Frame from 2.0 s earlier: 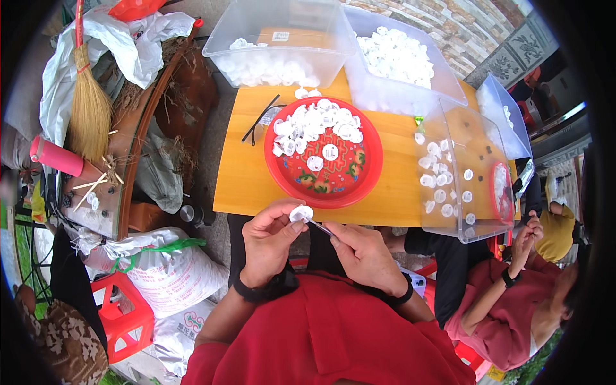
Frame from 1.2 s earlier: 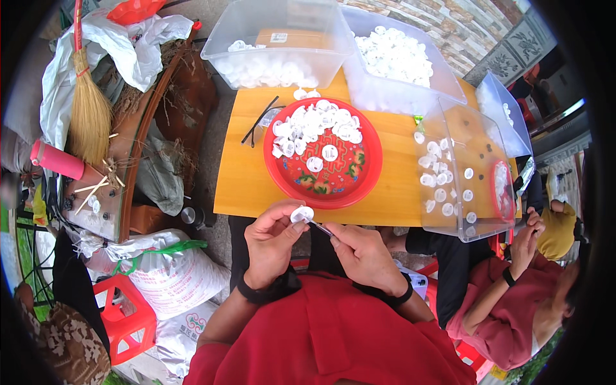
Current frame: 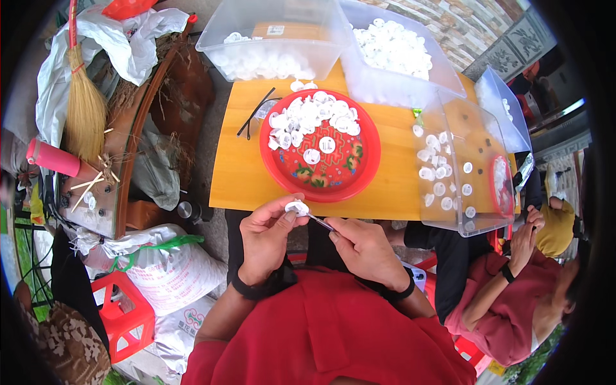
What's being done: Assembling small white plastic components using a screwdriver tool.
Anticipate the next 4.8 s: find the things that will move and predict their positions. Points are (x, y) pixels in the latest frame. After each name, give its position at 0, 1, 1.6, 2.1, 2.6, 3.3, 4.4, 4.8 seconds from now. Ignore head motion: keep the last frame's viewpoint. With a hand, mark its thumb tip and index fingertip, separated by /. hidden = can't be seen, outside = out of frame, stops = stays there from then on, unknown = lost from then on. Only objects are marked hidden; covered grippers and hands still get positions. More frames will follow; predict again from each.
purple-handled screwdriver: (325, 225) (322, 222) (318, 220) (319, 219) (320, 215) (320, 218) (316, 219) (318, 213)
right hand: (335, 238)/(328, 221) (331, 235)/(326, 220) (324, 231)/(322, 217) (328, 229)/(312, 198) (322, 225)/(309, 220) (332, 232)/(321, 210) (335, 238)/(330, 223) (328, 225)/(326, 212)

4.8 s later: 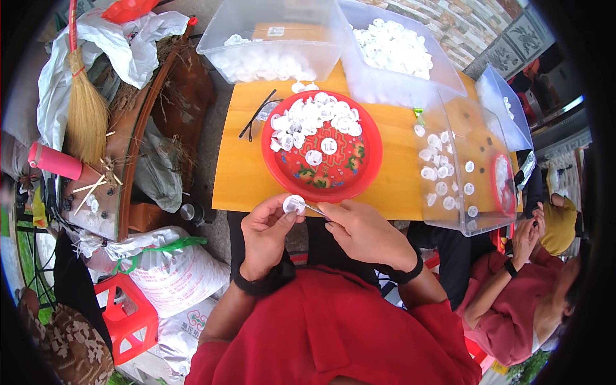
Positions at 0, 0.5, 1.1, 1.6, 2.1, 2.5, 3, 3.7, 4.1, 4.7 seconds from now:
white round plastic component: (294, 205) (298, 209) (300, 210) (294, 201) (298, 202) (300, 204) (302, 204) (307, 206) (303, 207) (308, 213)
left hand: (293, 214)/(293, 196) (298, 216)/(298, 199) (299, 217)/(299, 199) (296, 213)/(292, 193) (300, 215)/(297, 195) (301, 215)/(298, 196) (303, 216)/(301, 200) (303, 215)/(303, 204) (299, 214)/(300, 199) (302, 218)/(305, 206)
right hand: (331, 225)/(328, 212) (335, 232)/(330, 218) (339, 239)/(329, 208) (331, 230)/(317, 213) (325, 235)/(313, 213) (328, 241)/(322, 218) (335, 243)/(328, 215) (336, 232)/(333, 218) (349, 236)/(336, 211) (337, 243)/(332, 223)

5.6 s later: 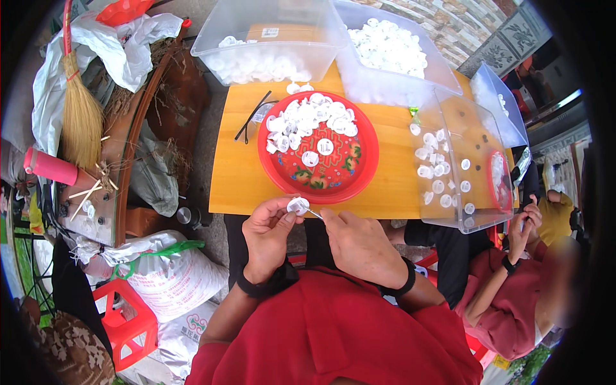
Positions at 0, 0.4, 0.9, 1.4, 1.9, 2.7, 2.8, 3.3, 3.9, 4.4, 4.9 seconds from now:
purple-handled screwdriver: (319, 216) (317, 214) (315, 196) (401, 111) (331, 140) (323, 204) (324, 205) (325, 207) (325, 229) stops
white round plastic component: (325, 147) (325, 147) (325, 147) (325, 147) (323, 146) (310, 209) (310, 210) (314, 220) (302, 211) stops
left hand: (294, 214)/(294, 199) (290, 210)/(290, 197) (295, 220)/(292, 205) (276, 209)/(275, 194) (276, 208)/(277, 197) (302, 213)/(305, 201) (301, 213)/(304, 202) (308, 228)/(311, 206) (303, 223)/(300, 200) unknown
right hand: (336, 238)/(333, 218) (335, 231)/(334, 219) (312, 212)/(312, 208) (383, 106)/(379, 112) (331, 149)/(337, 147) (324, 214)/(330, 209) (322, 216)/(326, 210) (328, 216)/(327, 207) (333, 244)/(323, 214) unknown

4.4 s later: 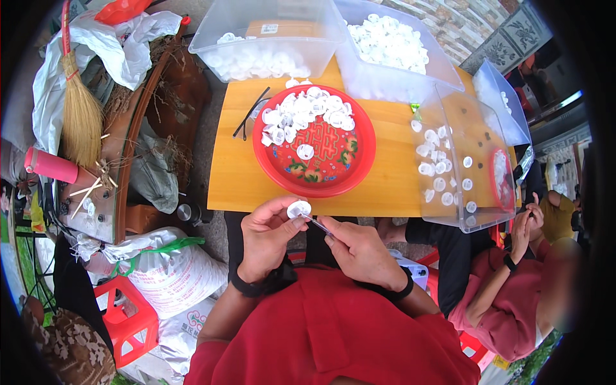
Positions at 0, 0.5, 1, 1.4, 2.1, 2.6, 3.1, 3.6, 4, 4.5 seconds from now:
purple-handled screwdriver: (321, 226) (320, 226) (316, 226) (313, 224) (311, 221) (314, 217) (313, 217) (319, 211) (315, 213) (312, 213)

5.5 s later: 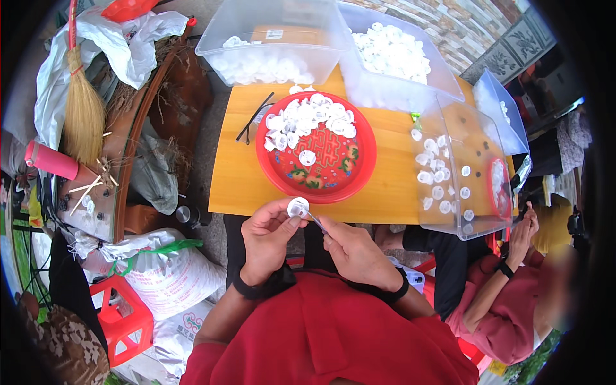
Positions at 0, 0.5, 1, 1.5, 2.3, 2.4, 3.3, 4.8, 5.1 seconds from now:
purple-handled screwdriver: (320, 226) (310, 222) (315, 222) (308, 223) (315, 216) (314, 217) (316, 216) (314, 213) (312, 221)
right hand: (329, 239)/(318, 210) (320, 247)/(316, 216) (331, 245)/(325, 214) (332, 247)/(322, 217) (339, 241)/(327, 213) (339, 242)/(327, 214) (344, 246)/(333, 215) (331, 237)/(325, 219) (338, 242)/(322, 216)

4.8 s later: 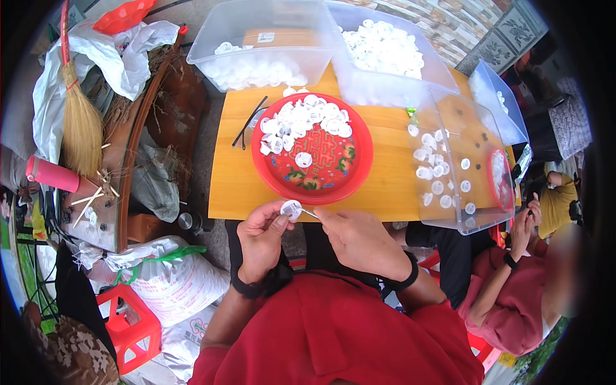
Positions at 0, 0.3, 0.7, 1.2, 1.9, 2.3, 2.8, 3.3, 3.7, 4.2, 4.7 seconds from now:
purple-handled screwdriver: (313, 215) (310, 222) (307, 223) (313, 217) (309, 221) (295, 223) (320, 216) (328, 185) (391, 84) (370, 199) hidden
white round plastic component: (291, 210) (294, 213) (297, 217) (297, 210) (289, 212) (288, 214) (296, 222) (316, 196) hidden hidden hidden
left hand: (285, 217)/(286, 202) (286, 219)/(291, 204) (290, 222)/(295, 208) (293, 220)/(294, 203) (288, 222)/(287, 202) (284, 223)/(285, 208) (290, 230)/(288, 210) (290, 222)/(286, 202) (291, 220)/(290, 203) (311, 230)/(310, 214) (431, 220)/(432, 197)
right hand: (331, 237)/(323, 220) (337, 243)/(320, 217) (337, 246)/(321, 217) (339, 237)/(326, 213) (331, 241)/(322, 217) (316, 248)/(310, 224) (310, 229)/(319, 224) (317, 196)/(329, 197) (377, 82)/(373, 92) (356, 203)/(351, 205) (370, 204)/(366, 211)

